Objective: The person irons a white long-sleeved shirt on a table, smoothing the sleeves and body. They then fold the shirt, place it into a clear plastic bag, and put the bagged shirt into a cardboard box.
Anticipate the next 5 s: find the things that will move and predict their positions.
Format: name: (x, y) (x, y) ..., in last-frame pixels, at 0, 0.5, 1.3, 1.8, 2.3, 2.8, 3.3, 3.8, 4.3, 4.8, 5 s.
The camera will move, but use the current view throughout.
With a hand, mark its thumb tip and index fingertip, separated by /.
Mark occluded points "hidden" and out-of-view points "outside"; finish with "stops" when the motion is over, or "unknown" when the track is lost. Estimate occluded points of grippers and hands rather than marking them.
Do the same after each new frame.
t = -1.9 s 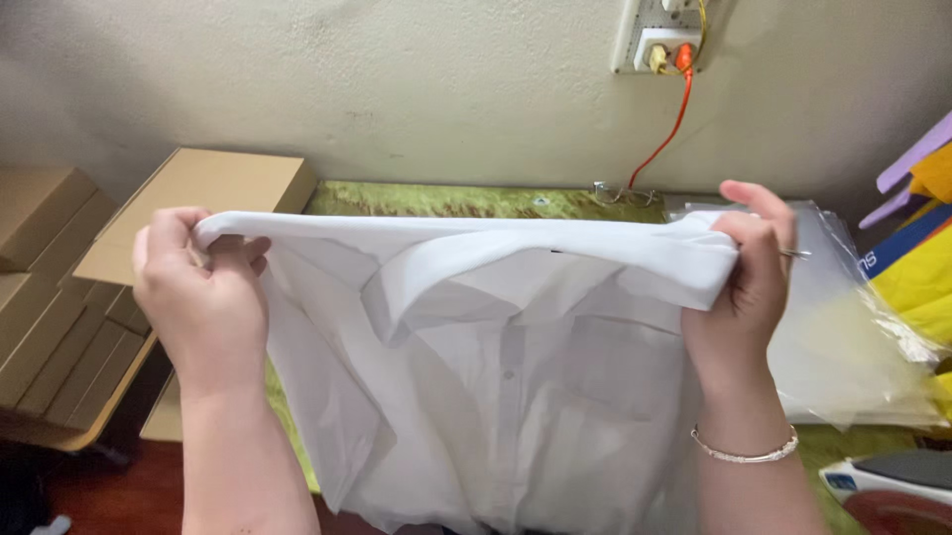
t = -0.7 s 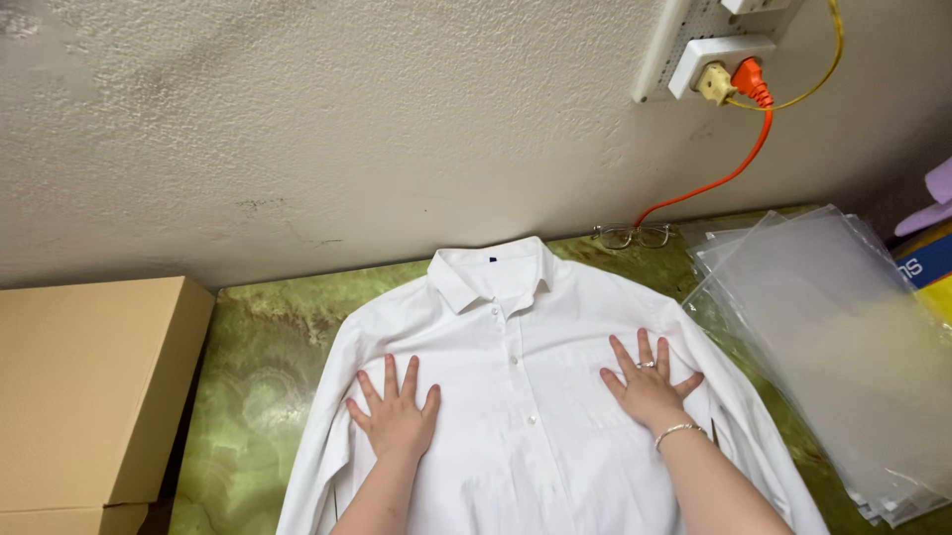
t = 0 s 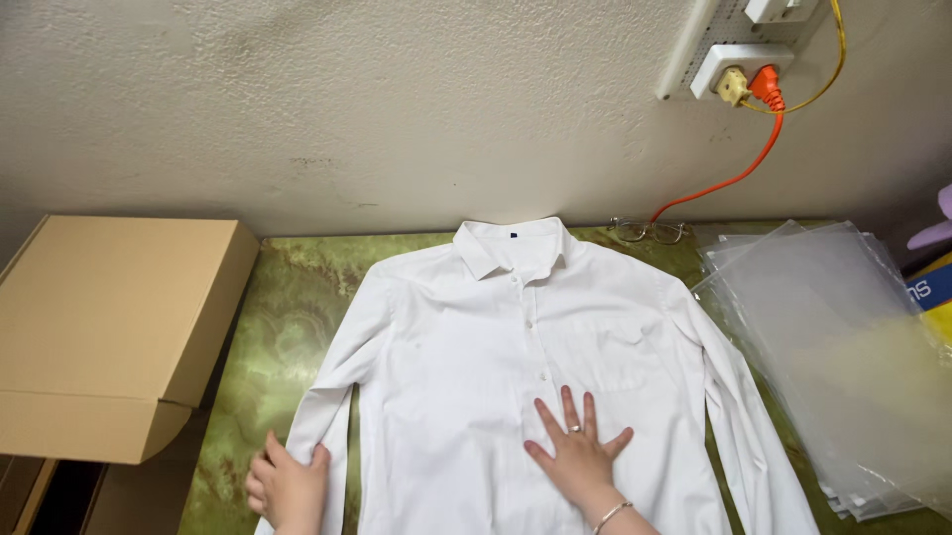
white long-sleeved shirt: (546, 421) (595, 418) (615, 371) (599, 374) (543, 420) (515, 405) (552, 425) (562, 416) stops
left hand: (319, 447)/(269, 435) (301, 484)/(320, 451) outside outside outside outside/(602, 508) (656, 483)/(641, 446) (633, 496)/(635, 456) (577, 529)/(578, 499) outside/(591, 527) outside
right hand: (527, 441)/(538, 401) (573, 430)/(583, 390) (390, 376)/(385, 352) (417, 352)/(407, 331) (792, 480)/(802, 463) outside outside outside outside outside outside

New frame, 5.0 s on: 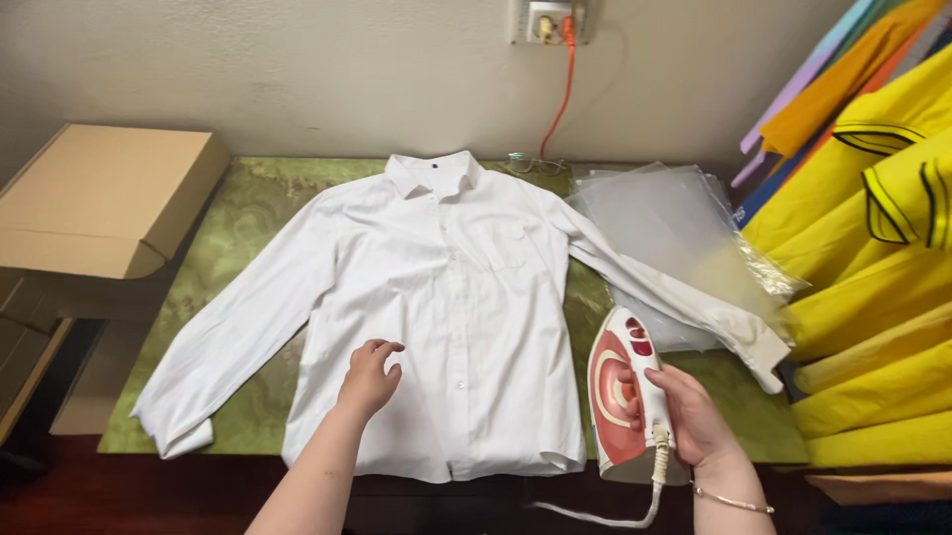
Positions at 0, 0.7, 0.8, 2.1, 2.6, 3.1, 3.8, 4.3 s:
white long-sleeved shirt: (454, 302) (475, 308) (471, 305) (447, 293) (451, 286) (437, 287) (420, 298) (426, 304)
red and white iron: (631, 395) (186, 400) (176, 395) (150, 389) (247, 330) (153, 398) (253, 325) (201, 367)
left hand: (391, 368)/(403, 352) (185, 396)/(172, 372) (188, 400)/(188, 382) (138, 443)/(128, 435) (146, 440)/(137, 443) (116, 412)/(126, 425) (59, 439)/(70, 437) (30, 456)/(36, 460)
right hand: (646, 371)/(620, 376) (217, 394)/(218, 381) (203, 393)/(205, 382) (143, 390)/(156, 371) (256, 316)/(283, 298) (156, 394)/(172, 368) (267, 309)/(287, 303) (195, 356)/(222, 326)

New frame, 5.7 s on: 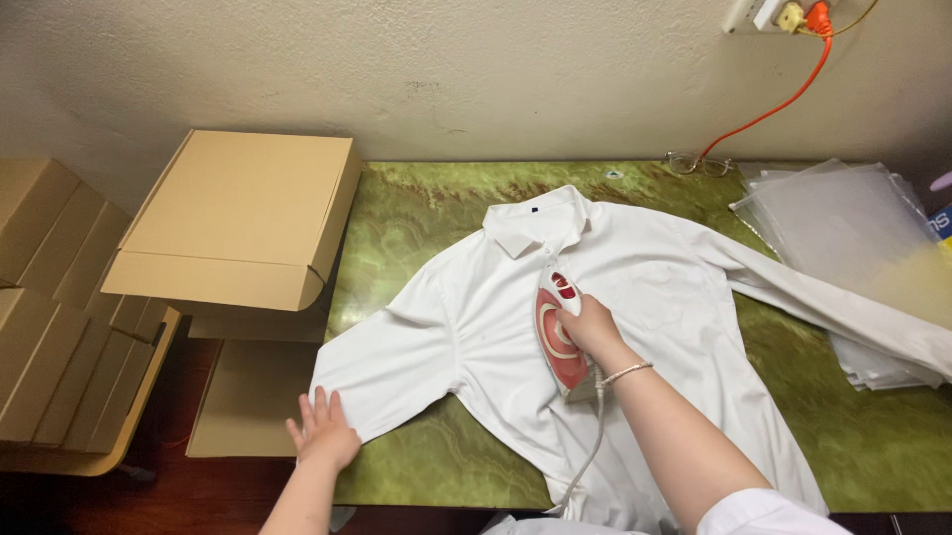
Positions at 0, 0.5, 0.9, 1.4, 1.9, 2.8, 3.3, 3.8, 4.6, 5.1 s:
white long-sleeved shirt: (602, 342) (602, 342) (602, 342) (602, 342) (602, 342) (602, 342) (602, 342) (602, 342) (600, 322) (599, 322)
red and white iron: (564, 331) (533, 318) (524, 328) (522, 290) (495, 311) (544, 327) (549, 330) (563, 343) (584, 362) (578, 382)
left hand: (337, 440)/(331, 390) (462, 405)/(434, 365) (463, 408)/(436, 365) (462, 404)/(438, 365) (425, 342)/(431, 319) (451, 327)/(456, 299) (460, 369)/(457, 347) (495, 414)/(484, 390) (468, 399)/(465, 373) (478, 464)/(462, 462)
right hand: (563, 312)/(563, 313) (528, 297)/(537, 294) (526, 318)/(516, 303) (519, 265)/(536, 269) (487, 292)/(506, 283) (534, 308)/(553, 296) (542, 329)/(541, 303) (557, 336)/(566, 319) (580, 349)/(594, 331) (574, 391)/(570, 357)

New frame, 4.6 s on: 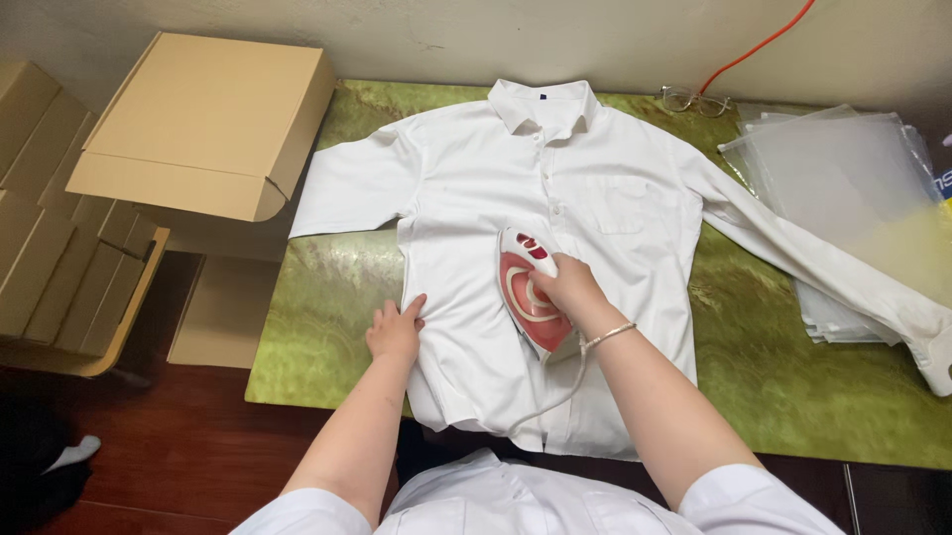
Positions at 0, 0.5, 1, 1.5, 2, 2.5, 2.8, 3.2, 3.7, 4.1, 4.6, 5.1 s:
white long-sleeved shirt: (558, 256) (556, 255) (531, 260) (533, 268) (530, 271) (528, 262) (522, 275) (525, 271) (511, 273) stops
red and white iron: (535, 293) (520, 308) (486, 345) (553, 403) (616, 414) (653, 377) (716, 353) (778, 359) (796, 352) (796, 352) (787, 354) (613, 328)
left hand: (422, 322)/(422, 298) (426, 383)/(413, 381) (398, 390)/(370, 348) (399, 378)/(393, 374) (491, 401)/(488, 390) (491, 379)/(478, 378) (458, 371)/(447, 374) (485, 376)/(468, 384) (468, 383)/(458, 383) (453, 379)/(447, 380) (440, 391)/(440, 407) (445, 381)/(434, 379)
right hand: (527, 277)/(548, 262) (508, 312)/(511, 281) (475, 345)/(492, 314) (541, 407)/(578, 377) (615, 426)/(633, 381) (654, 376)/(660, 338) (719, 346)/(730, 322) (800, 350)/(819, 331) (621, 300)/(622, 299) (666, 292)/(665, 295) (809, 360)/(830, 352) (663, 325)/(641, 289)

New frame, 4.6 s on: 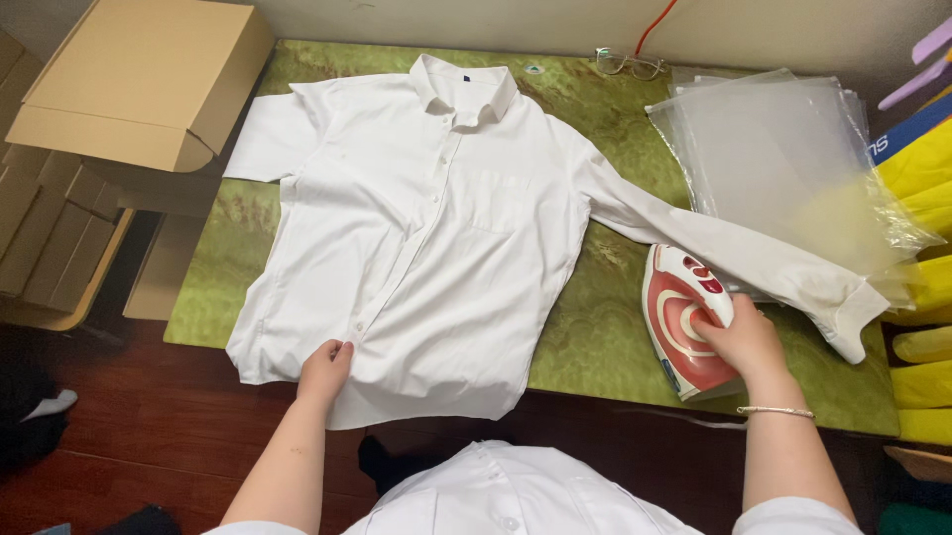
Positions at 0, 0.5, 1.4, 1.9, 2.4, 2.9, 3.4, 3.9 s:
white long-sleeved shirt: (421, 235) (420, 235) (417, 199) (417, 199) (417, 199) (417, 199) (385, 258) (356, 286)
red and white iron: (690, 321) (514, 288) (502, 247) (474, 351) (479, 291) (483, 363) (506, 253) (512, 292)
left hand: (347, 343)/(349, 360) (352, 334)/(346, 333) (460, 202)/(479, 204) (464, 218)/(478, 201) (464, 242)/(480, 234) (470, 251)/(479, 223) (433, 327)/(434, 282) (401, 331)/(403, 309)
right hand: (694, 322)/(719, 316) (542, 280)/(529, 246) (517, 238)/(507, 223) (500, 351)/(480, 340) (499, 285)/(482, 271) (500, 372)/(495, 350) (496, 253)/(506, 231) (522, 272)/(512, 252)

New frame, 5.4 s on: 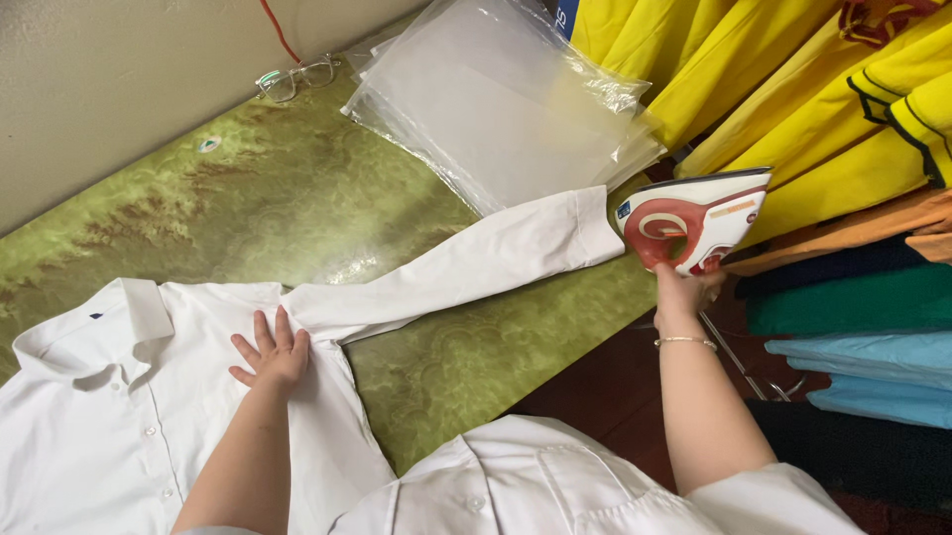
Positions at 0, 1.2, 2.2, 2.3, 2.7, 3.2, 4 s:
white long-sleeved shirt: (176, 502) outside outside outside stops
red and white iron: (689, 221) (724, 209) (724, 209) (724, 209) (724, 209) (724, 209) (660, 218)
left hand: (301, 331)/(280, 311) (184, 430)/(195, 418) (158, 388)/(136, 360) (198, 407)/(172, 380) (181, 404)/(163, 387) (247, 392)/(201, 401) (432, 297)/(429, 270)
right hand: (657, 272)/(720, 267) (555, 214)/(577, 201) (451, 287)/(458, 257) (366, 332)/(364, 295) (317, 356)/(327, 323) (454, 302)/(451, 267) (650, 252)/(672, 240)

